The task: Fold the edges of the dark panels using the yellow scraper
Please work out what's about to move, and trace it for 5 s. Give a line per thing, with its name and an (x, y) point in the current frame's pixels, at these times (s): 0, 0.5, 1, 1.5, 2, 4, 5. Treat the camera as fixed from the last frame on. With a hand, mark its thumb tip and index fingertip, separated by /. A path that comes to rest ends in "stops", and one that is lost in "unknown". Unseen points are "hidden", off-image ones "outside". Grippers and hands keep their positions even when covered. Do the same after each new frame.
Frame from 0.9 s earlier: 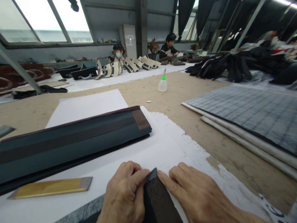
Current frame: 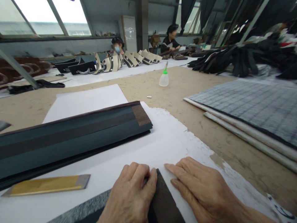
yellow scraper: (46, 185) (46, 185) (46, 185) (46, 185) (46, 185) (47, 179) (146, 173)
dark panel with brown end strip: (95, 217) (90, 219) outside outside outside hidden outside
left hand: (145, 186)/(158, 173) (141, 186)/(154, 173) (133, 197)/(145, 180) (133, 197)/(144, 179) (132, 201)/(142, 181) unknown
right hand: (182, 176)/(166, 173) (192, 190)/(162, 176) (189, 184)/(158, 176) (189, 183)/(159, 181) (166, 190)/(145, 186) (78, 171)/(71, 172) (158, 168)/(145, 167)

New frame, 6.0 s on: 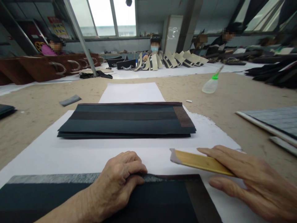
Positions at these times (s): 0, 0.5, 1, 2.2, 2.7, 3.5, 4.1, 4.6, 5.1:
yellow scraper: (202, 162) (188, 173) (174, 173) (152, 171) (137, 171) (119, 171) (105, 171) (95, 170) (84, 170)
dark panel with brown end strip: (118, 214) (126, 208) (125, 209) (115, 202) (107, 204) (85, 204) (75, 201) (48, 207) (43, 207)
left hand: (139, 172)/(147, 175) (131, 175)/(150, 181) (131, 183)/(151, 181) (95, 178)/(114, 175) (88, 180)/(107, 176) (57, 182)/(75, 178) (45, 182)/(63, 180) (23, 184)/(42, 181) (23, 184)/(42, 181)
right hand: (212, 176)/(199, 153) (202, 175)/(182, 166) (186, 174)/(169, 168) (161, 171)/(148, 167) (146, 170)/(134, 166) (130, 168)/(114, 163) (115, 170)/(102, 164) unknown

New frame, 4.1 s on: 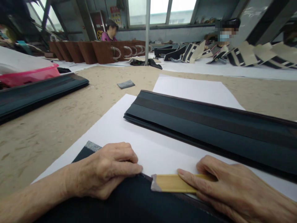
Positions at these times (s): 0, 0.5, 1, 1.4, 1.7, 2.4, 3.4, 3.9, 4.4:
yellow scraper: (183, 184) (170, 176) (158, 170) (149, 164) (147, 163) (134, 157) (119, 152) (113, 148) (106, 145)
dark panel with brown end strip: (160, 209) (136, 201) (130, 197) (128, 191) (121, 188) (109, 183) (103, 172) (100, 170) (97, 169)
left hand: (128, 168)/(144, 174) (109, 159)/(124, 164) (109, 159)/(123, 164) (103, 157)/(117, 161) (94, 151)/(106, 156) (86, 147)/(97, 150) (69, 171)/(84, 163) (77, 178)/(87, 163) (80, 176)/(88, 160)

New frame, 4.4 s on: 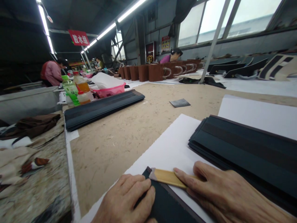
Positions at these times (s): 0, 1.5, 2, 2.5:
dark panel with brown end strip: (172, 212) outside outside outside
left hand: (155, 212)/(156, 190) outside/(170, 187) outside outside/(196, 212)

